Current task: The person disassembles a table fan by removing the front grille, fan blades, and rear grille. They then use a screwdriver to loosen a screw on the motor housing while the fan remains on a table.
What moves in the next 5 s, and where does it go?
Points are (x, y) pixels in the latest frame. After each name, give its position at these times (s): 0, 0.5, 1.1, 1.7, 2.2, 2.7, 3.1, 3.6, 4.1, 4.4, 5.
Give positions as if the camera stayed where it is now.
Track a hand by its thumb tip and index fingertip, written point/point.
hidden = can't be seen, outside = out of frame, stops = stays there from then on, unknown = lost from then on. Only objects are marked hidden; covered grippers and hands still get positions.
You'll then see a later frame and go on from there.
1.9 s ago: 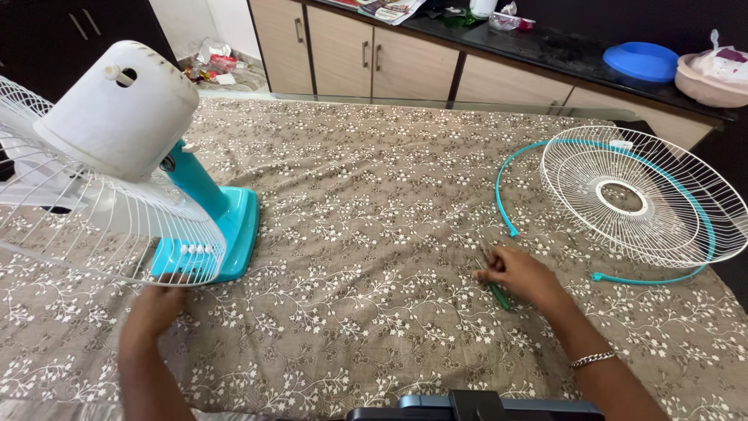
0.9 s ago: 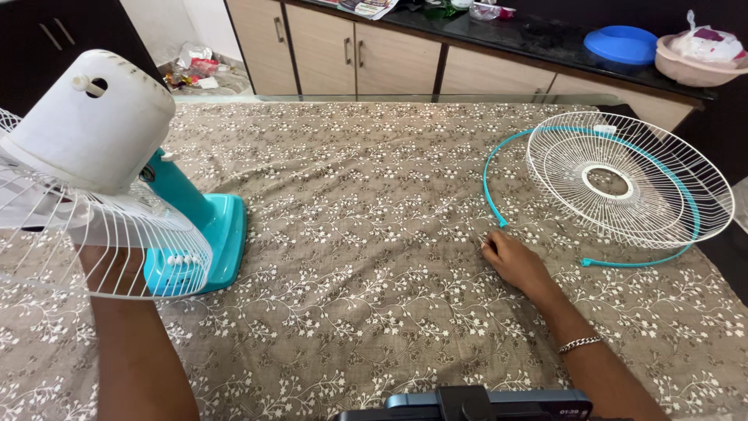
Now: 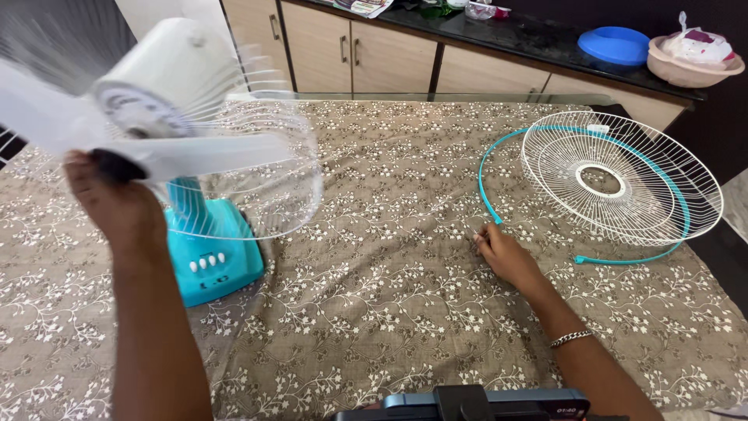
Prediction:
teal table fan with rear grille: (181, 175) (272, 166) (337, 187) (339, 192) (337, 190) (339, 193) (339, 194) (331, 195) stops
translucent three-blade fan propeller: (120, 152) (299, 147) (391, 195) (392, 192) (389, 192) (392, 195) stops
black blade cap: (117, 166) (297, 153) (390, 196) (392, 193) (389, 192) (392, 195) (395, 194) stops
left hand: (76, 156)/(92, 141) (272, 132)/(277, 135) (391, 172)/(377, 182) (386, 172)/(372, 181) (291, 159)/(285, 151) (282, 158)/(287, 148) (282, 162)/(274, 151) (407, 217)/(377, 164) (399, 213)/(363, 168) (397, 213)/(366, 172) (418, 210)/(379, 195)
right hand: (476, 238)/(482, 240) (498, 215)/(493, 228) (501, 218)/(500, 223) (502, 219)/(504, 228) (508, 248)/(510, 226) (499, 223)/(494, 215) (488, 212)/(495, 203) (423, 248)/(441, 193) (408, 254)/(436, 193) (388, 283)/(411, 258) (427, 231)/(458, 217)

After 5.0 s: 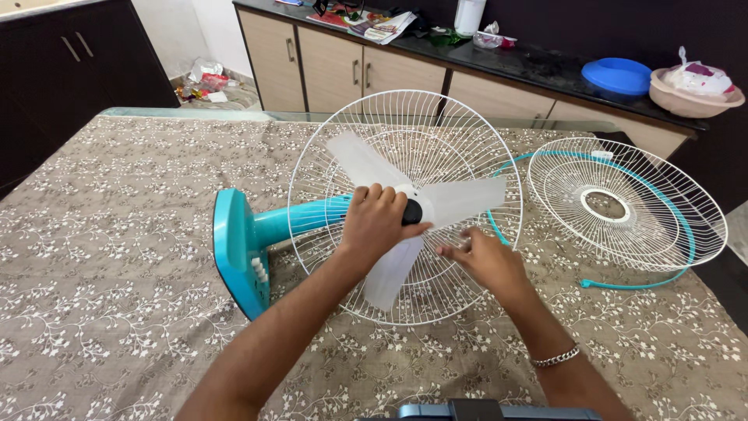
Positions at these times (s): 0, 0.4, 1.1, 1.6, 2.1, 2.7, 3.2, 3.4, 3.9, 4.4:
black blade cap: (410, 212) (411, 208) (412, 210) (408, 210) (404, 210) (407, 210) (409, 210) (409, 210) (406, 209) (413, 271)
left hand: (428, 228)/(390, 212) (422, 217)/(393, 211) (418, 223)/(394, 209) (386, 220)/(384, 203) (395, 244)/(357, 202) (394, 221)/(383, 201) (393, 236)/(396, 161) (392, 251)/(377, 176) (388, 247)/(374, 226) (395, 234)/(403, 197)
right hand: (436, 249)/(467, 237) (463, 193)/(468, 194) (406, 147)/(410, 136) (359, 198)/(356, 177) (397, 239)/(404, 202) (401, 236)/(418, 200) (400, 240)/(420, 200) (405, 237)/(426, 201) (405, 234)/(415, 200) (408, 236)/(423, 207)

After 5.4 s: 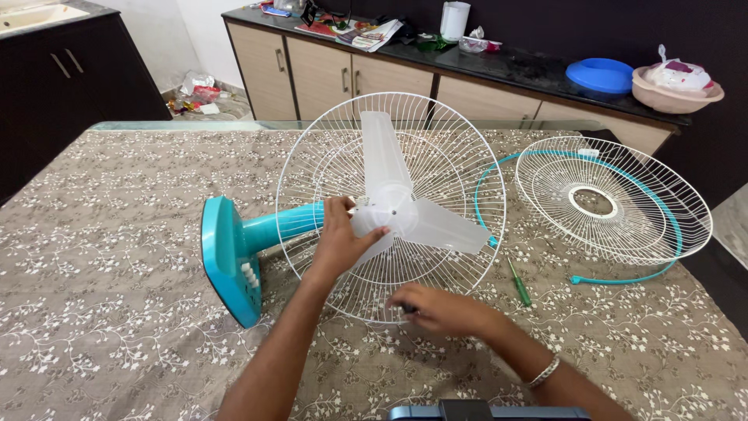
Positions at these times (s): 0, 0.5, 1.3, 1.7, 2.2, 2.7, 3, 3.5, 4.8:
translucent three-blade fan propeller: (394, 213) (395, 213) (397, 213) (399, 213) (394, 215) (396, 215) (394, 214) (394, 212) (591, 190)
black blade cap: (408, 306) (546, 208) (520, 240) (519, 229) (529, 243) stops
white wire front grille: (602, 201) (602, 201) (586, 213) (562, 218) stops
left hand: (387, 230)/(352, 204) (381, 218)/(364, 202) (388, 218)/(372, 201) (387, 217)/(373, 201) (394, 219)/(377, 207) (398, 218)/(392, 217) (397, 217)/(394, 216) (397, 218)/(393, 216) (401, 228)/(402, 212)
right hand: (406, 317)/(393, 306) (533, 218)/(547, 200) (512, 250)/(515, 239) (509, 238)/(512, 229) (519, 246)/(523, 238) (458, 206)/(465, 197) (401, 210)/(418, 195) (403, 209)/(419, 203) (601, 204)/(592, 207)

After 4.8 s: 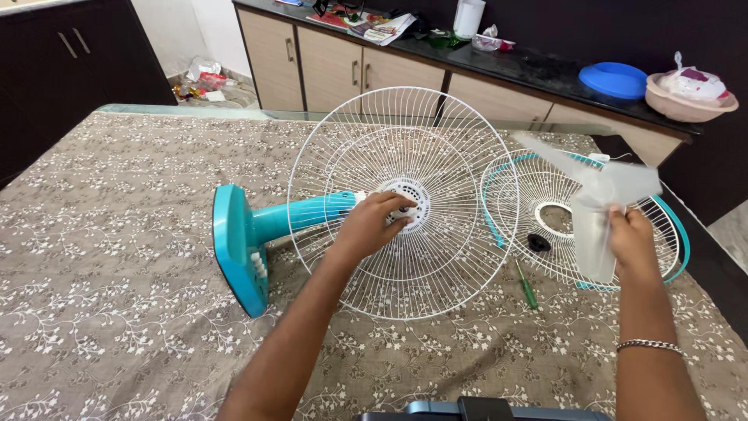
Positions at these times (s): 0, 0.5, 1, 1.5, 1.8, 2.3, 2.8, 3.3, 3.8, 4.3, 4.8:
translucent three-blade fan propeller: (604, 191) (589, 228) stops
left hand: (411, 221)/(412, 205) (412, 213)/(412, 206) (407, 207)/(411, 204) (406, 206)/(408, 198) (409, 210)/(413, 203) (411, 209)/(411, 194) (412, 211)/(408, 196) (413, 222)/(409, 194) (413, 220)/(407, 202) (407, 217)/(402, 198) (405, 230)/(407, 195)
right hand: (613, 206)/(603, 209) (591, 235)/(602, 237) (524, 226)/(529, 220) (533, 222)/(515, 215) (526, 223)/(509, 217) (518, 217)/(505, 210) (462, 213)/(478, 191) (410, 217)/(406, 208) (410, 214)/(407, 206) (403, 219)/(399, 210) (408, 215)/(404, 205)

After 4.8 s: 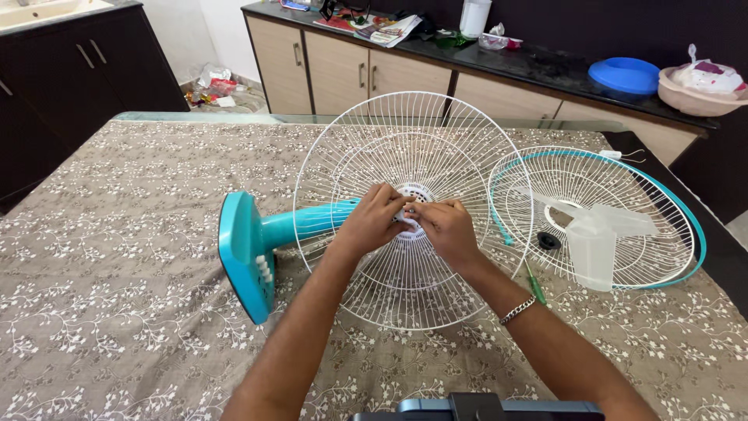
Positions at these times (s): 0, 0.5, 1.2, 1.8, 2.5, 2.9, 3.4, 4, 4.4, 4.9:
left hand: (411, 231)/(412, 197) (421, 221)/(394, 202) (421, 213)/(412, 192) (414, 233)/(417, 200) (421, 222)/(408, 196) (418, 217)/(417, 199) (410, 232)/(413, 199) (421, 224)/(406, 196) (412, 235)/(416, 193) (419, 219)/(405, 196)

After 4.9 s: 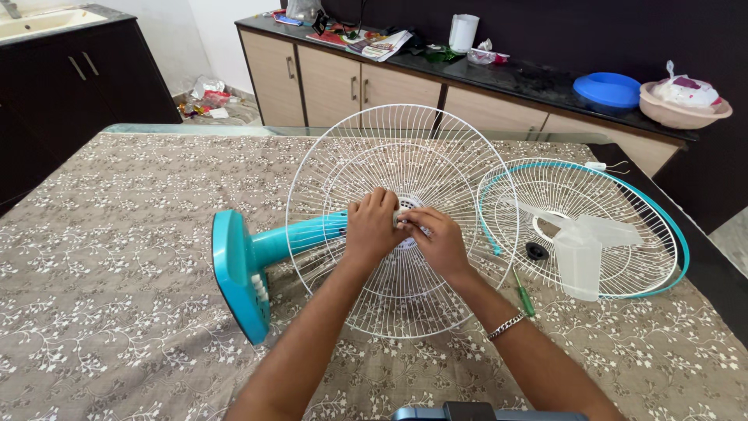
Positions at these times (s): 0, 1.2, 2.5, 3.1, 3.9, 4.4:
left hand: (410, 231)/(395, 208) (409, 230)/(396, 206) (405, 243)/(411, 205) (410, 238)/(394, 205) (411, 242)/(399, 209) (411, 235)/(390, 208)

